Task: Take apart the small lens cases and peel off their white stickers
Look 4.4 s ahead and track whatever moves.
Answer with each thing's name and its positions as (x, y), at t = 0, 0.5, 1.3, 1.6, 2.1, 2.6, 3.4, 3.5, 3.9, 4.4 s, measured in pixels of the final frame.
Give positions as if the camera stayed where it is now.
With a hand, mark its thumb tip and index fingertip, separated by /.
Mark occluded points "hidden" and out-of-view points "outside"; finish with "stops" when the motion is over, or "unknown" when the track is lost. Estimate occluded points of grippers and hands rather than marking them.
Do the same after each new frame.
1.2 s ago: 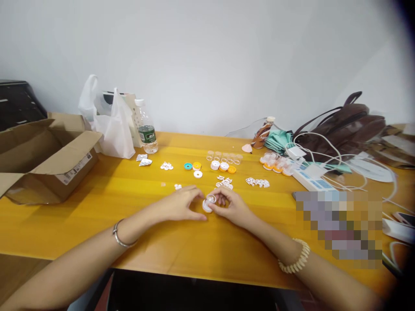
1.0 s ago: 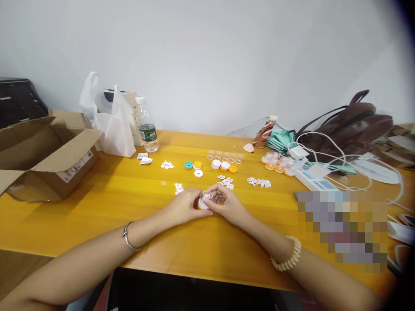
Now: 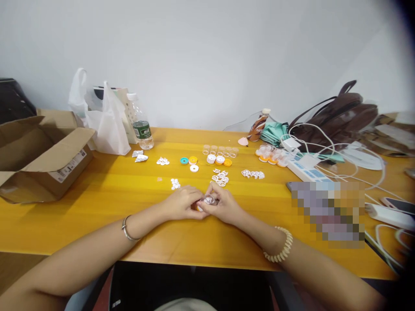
clear plastic dome lid: (210, 200) (205, 198) (206, 200) (204, 201) (202, 201) (204, 201) (204, 202) (210, 198) (247, 150) (241, 155)
right hand: (200, 204)/(208, 199) (203, 208)/(206, 182) (200, 208)/(204, 192) (201, 211)/(205, 187) (199, 208)/(203, 190) (200, 207)/(203, 197) (201, 207)/(202, 200) (205, 203)/(204, 197) (245, 153)/(251, 149) (241, 157)/(244, 153)

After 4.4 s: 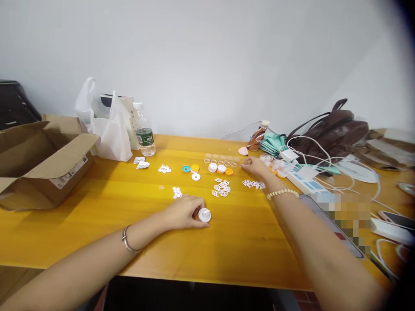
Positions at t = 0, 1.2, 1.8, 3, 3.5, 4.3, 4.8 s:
white perforated plastic disc: (205, 213) (206, 210) (208, 208) (215, 191) (208, 195) (209, 199) (209, 196)
left hand: (209, 226)/(202, 214) (210, 224)/(200, 214) (209, 222)/(203, 215) (215, 196)/(219, 193) (206, 200)/(208, 195) (206, 204)/(208, 205) (207, 201)/(209, 197)
right hand: (242, 166)/(245, 162) (208, 222)/(206, 216) (209, 204)/(208, 209) (219, 196)/(218, 199) (211, 196)/(208, 196) (211, 202)/(206, 203) (214, 194)/(211, 195)

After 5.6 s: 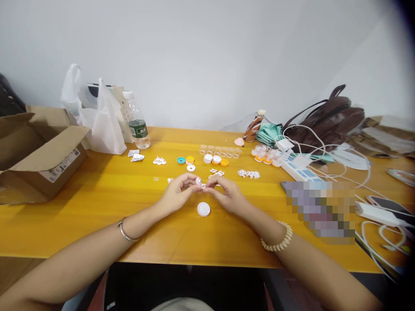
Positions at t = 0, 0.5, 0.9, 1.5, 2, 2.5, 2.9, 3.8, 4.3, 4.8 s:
white perforated plastic disc: (204, 186) (219, 177) (216, 175) (213, 173) hidden hidden hidden hidden hidden hidden
small white plastic hub: (198, 181) (193, 175) (193, 174) (196, 177) (198, 181) (200, 185) (200, 188) (198, 190) (200, 189) (192, 181)
small white plastic ring: hidden hidden hidden hidden (201, 182) hidden hidden (203, 189) (203, 189) (223, 166)
left hand: (202, 186)/(199, 182) (198, 179)/(196, 178) (197, 180)/(195, 177) (200, 183)/(198, 179) (202, 186)/(205, 180) (203, 186)/(202, 191) (201, 190)/(204, 196) (204, 188)/(202, 198) (199, 188)/(198, 198) (194, 181)/(194, 189)
right hand: (206, 190)/(206, 189) (222, 177)/(219, 182) (219, 175)/(219, 177) (213, 173)/(212, 175) (209, 179)/(207, 180) (204, 187)/(204, 184) (202, 188)/(203, 190) (203, 189)/(202, 188) (206, 188)/(206, 191) (223, 170)/(224, 171)

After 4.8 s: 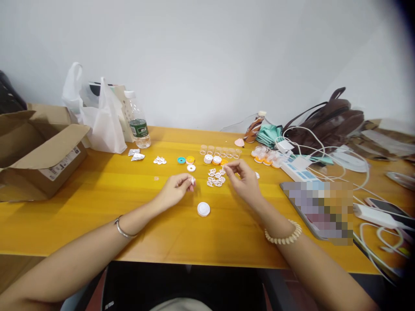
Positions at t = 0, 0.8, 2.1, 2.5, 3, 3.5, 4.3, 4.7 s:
small white plastic ring: (224, 167) (212, 173) (247, 169) (238, 176) hidden hidden hidden hidden
left hand: (194, 181)/(194, 189) (196, 183)/(196, 192) (200, 188)/(199, 195) (200, 189)/(200, 196) (205, 217)/(205, 205) (204, 215)/(202, 204) (204, 218)/(202, 204) (205, 218)/(203, 208)
right hand: (223, 170)/(224, 171) (211, 178)/(212, 175) (246, 169)/(245, 168) (237, 177)/(236, 177) (231, 176)/(233, 176) (203, 217)/(203, 203) (202, 219)/(203, 198) (200, 215)/(196, 196)

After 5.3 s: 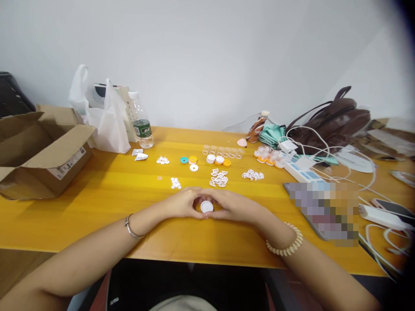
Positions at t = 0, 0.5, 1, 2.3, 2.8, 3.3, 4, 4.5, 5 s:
round white case cap: (207, 206) (236, 157) (227, 159) stops
left hand: (208, 218)/(208, 206) (208, 218)/(206, 205) (208, 217)/(206, 205) (207, 209)/(209, 207) (206, 208)/(207, 208) (204, 209)/(206, 207) (204, 209)/(203, 211) (200, 209)/(201, 210) (204, 209)/(200, 210)
right hand: (210, 217)/(196, 196) (234, 161)/(235, 155) (226, 163)/(229, 152) (206, 218)/(210, 207) (207, 217)/(209, 207) (208, 217)/(207, 206) stops

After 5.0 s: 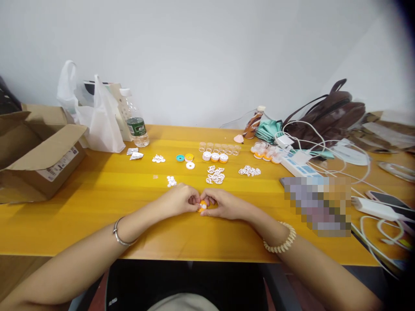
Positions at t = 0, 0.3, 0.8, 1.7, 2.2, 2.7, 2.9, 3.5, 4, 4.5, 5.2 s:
small white plastic tab: (198, 205) (199, 203) (201, 200) (174, 181) hidden hidden hidden hidden hidden hidden hidden
small white plastic tab: (204, 206) (204, 206) (204, 206) (204, 207) (204, 206) (205, 207) (204, 207) (205, 206) hidden hidden (177, 178)
left hand: (201, 206)/(197, 207) (197, 206)/(196, 208) (200, 200)/(200, 199) (169, 178)/(169, 181) (189, 189)/(188, 190) (202, 209)/(206, 206) (204, 210)/(208, 209) (203, 206)/(204, 206) (204, 205)/(201, 205) (205, 205)/(201, 204) (180, 178)/(180, 179)

